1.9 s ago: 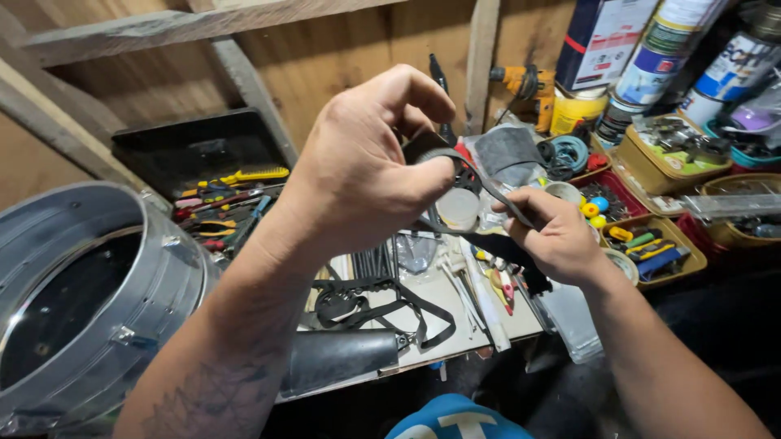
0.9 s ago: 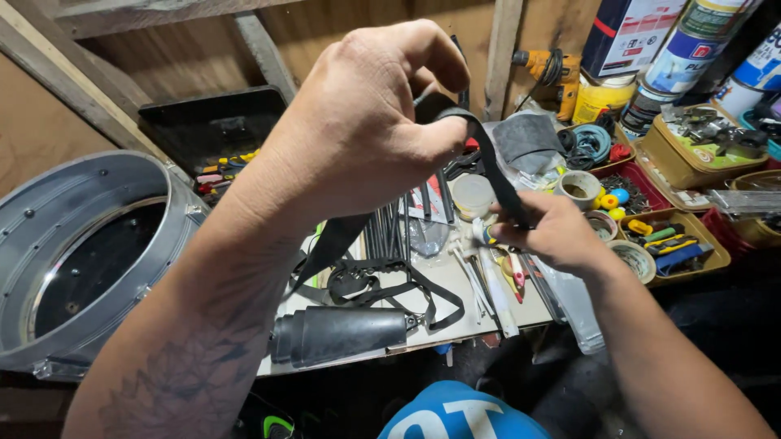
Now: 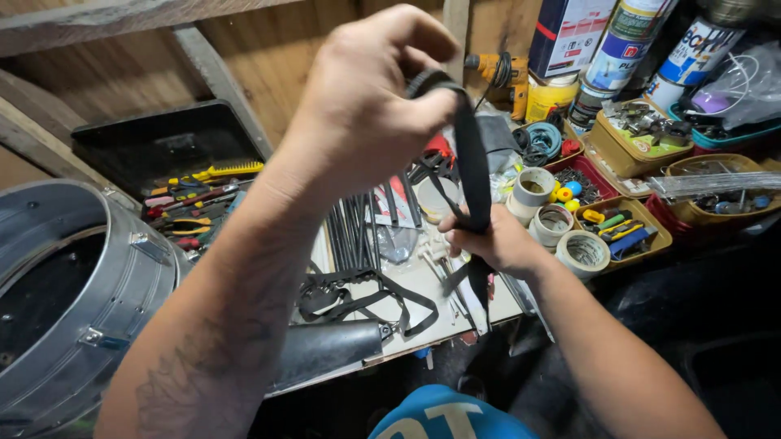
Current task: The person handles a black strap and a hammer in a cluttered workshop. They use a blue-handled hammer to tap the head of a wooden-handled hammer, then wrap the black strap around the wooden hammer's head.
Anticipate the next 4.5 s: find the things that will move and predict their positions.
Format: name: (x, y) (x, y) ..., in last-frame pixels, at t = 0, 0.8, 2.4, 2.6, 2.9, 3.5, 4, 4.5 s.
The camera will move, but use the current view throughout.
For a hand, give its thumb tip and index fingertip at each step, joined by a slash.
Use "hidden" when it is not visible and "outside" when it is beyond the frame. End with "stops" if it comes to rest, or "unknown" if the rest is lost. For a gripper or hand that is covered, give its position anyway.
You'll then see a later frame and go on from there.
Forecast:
wide black rubber strap: (471, 159) (446, 264) (541, 88) (535, 124) (537, 133) stops
black rubber strap: (320, 300) (320, 300) (320, 300) (320, 300) (320, 300) (296, 285) (233, 133) (221, 120)
left hand: (445, 93)/(456, 59) (440, 312)/(410, 223) unknown
right hand: (451, 235)/(444, 232) (453, 268)/(434, 253) (544, 89)/(559, 81) (543, 145)/(551, 130) (584, 166)/(587, 159) (552, 336)/(552, 328) (377, 241)/(375, 205) (332, 189)/(321, 179)

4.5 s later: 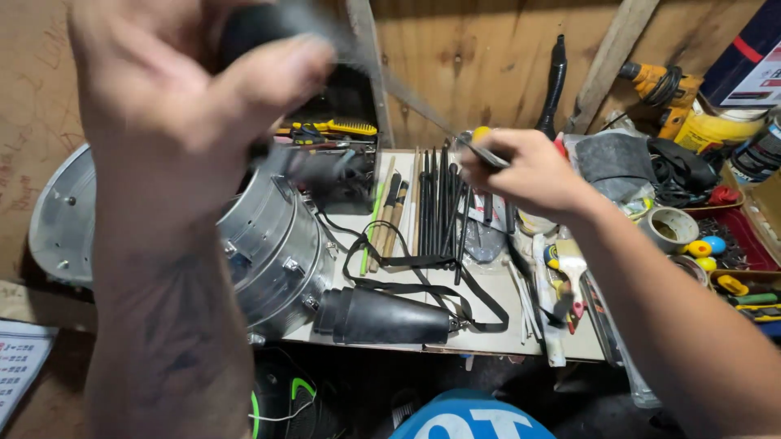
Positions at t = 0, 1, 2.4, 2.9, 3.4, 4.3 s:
black rubber strap: (390, 83) (709, 266) (702, 96) (698, 126) (695, 160) (695, 160)
long narrow black rubber strap: (461, 283) (461, 283) (461, 283) (461, 283) (461, 283) (429, 93)
right hand: (473, 177)/(464, 164) outside (727, 108)/(709, 100) unknown

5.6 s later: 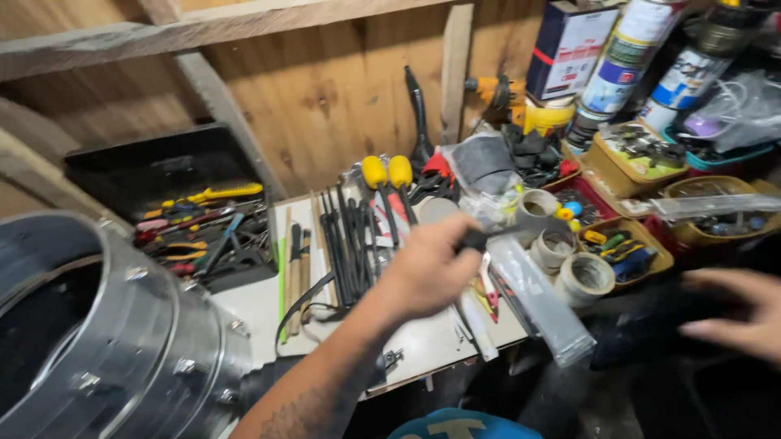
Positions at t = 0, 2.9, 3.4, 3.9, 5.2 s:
long narrow black rubber strap: (476, 239) (518, 146) stops
short thin black rubber strip: (305, 305) (305, 305) (314, 291) (396, 320) (423, 312)
left hand: (474, 256)/(480, 245) (327, 354)/(325, 357) (327, 320)/(333, 315) (338, 313)/(346, 303) (316, 307)/(309, 309)
right hand: (693, 326)/(687, 268) (528, 267)/(534, 276) (468, 357)/(465, 340) (431, 340)/(432, 354) (491, 319)/(483, 310)

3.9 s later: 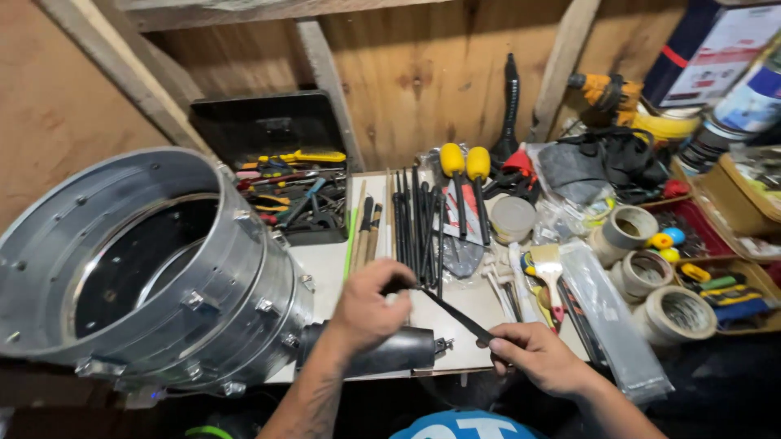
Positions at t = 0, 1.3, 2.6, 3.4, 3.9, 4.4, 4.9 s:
short thin black rubber strip: (454, 313) (479, 311) (468, 287) (458, 325) (459, 324) (454, 329) (460, 331)
wooden handle with black-wrapped tip: (372, 238) (371, 243) (458, 262) (457, 310) (511, 270) (490, 309) (490, 324)
left hand: (406, 294)/(416, 286) (372, 283)/(366, 283) (438, 326)/(437, 325) (455, 302)/(453, 288) (467, 388)/(463, 385) (437, 315)/(437, 312) (437, 299)/(435, 299)
right hand: (491, 342)/(488, 356) (556, 335)/(548, 324) (487, 237)/(482, 223) (454, 289)/(450, 276) (519, 246)/(538, 238) (470, 303)/(469, 272) (472, 316)/(460, 287)

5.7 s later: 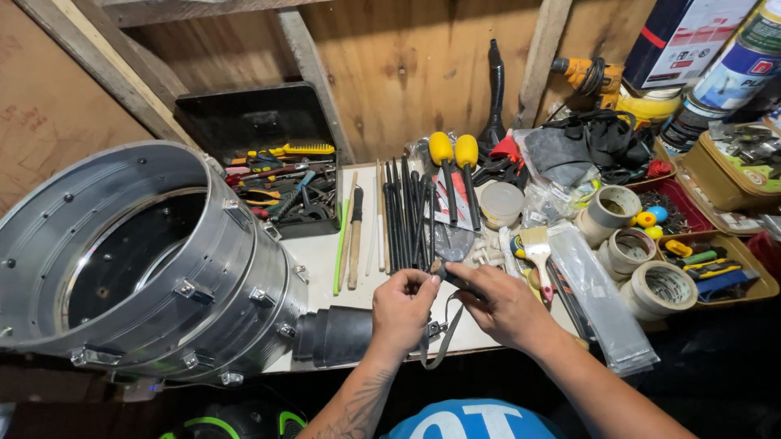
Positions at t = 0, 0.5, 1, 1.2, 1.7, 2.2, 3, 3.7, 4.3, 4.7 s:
short thin black rubber strip: (445, 329) (457, 291) (457, 302) (459, 302) (461, 333) (459, 330) (461, 330) (457, 313) (454, 300) (369, 171)
wooden handle with black-wrapped tip: (488, 299) (507, 299) (511, 318) (514, 322) (539, 338) (552, 339) (542, 339) (517, 347) (540, 366) (562, 378)
left hand: (432, 279)/(431, 281) (444, 311)/(444, 322) (440, 316)/(438, 329) (444, 315)/(447, 314) (456, 301)/(458, 310) (435, 297)/(436, 309) (456, 322)/(457, 326) (454, 319)/(452, 314) (419, 199)/(423, 200) outside/(335, 15)
right hand: (460, 294)/(446, 265) (479, 289)/(475, 260) (486, 308)/(477, 281) (487, 314)/(480, 284) (493, 320)/(489, 290) (506, 319)/(496, 287) (496, 328)/(502, 310) (490, 346)/(494, 319) (531, 380)/(533, 362) (560, 401)/(564, 384)

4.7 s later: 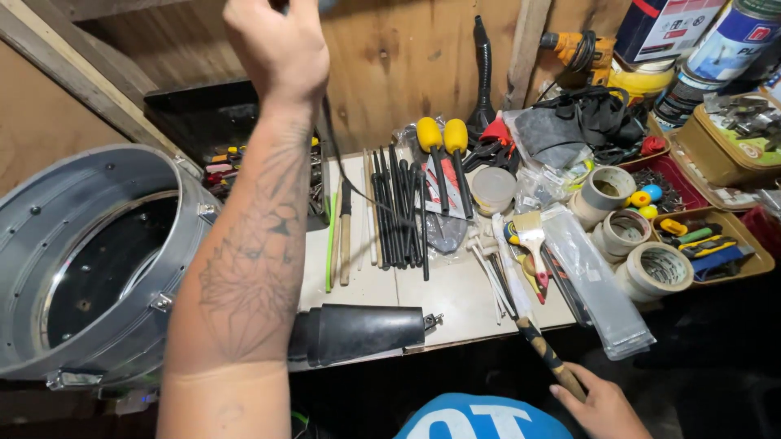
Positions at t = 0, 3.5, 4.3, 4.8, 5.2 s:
short thin black rubber strip: (344, 171) hidden (361, 227) stops
wooden handle with black-wrapped tip: (556, 366) outside (554, 389) (536, 353) (427, 116)
blue-handled hammer: hidden hidden (534, 282) (433, 285) (302, 134)
right hand: (555, 389)/(558, 372) outside unknown

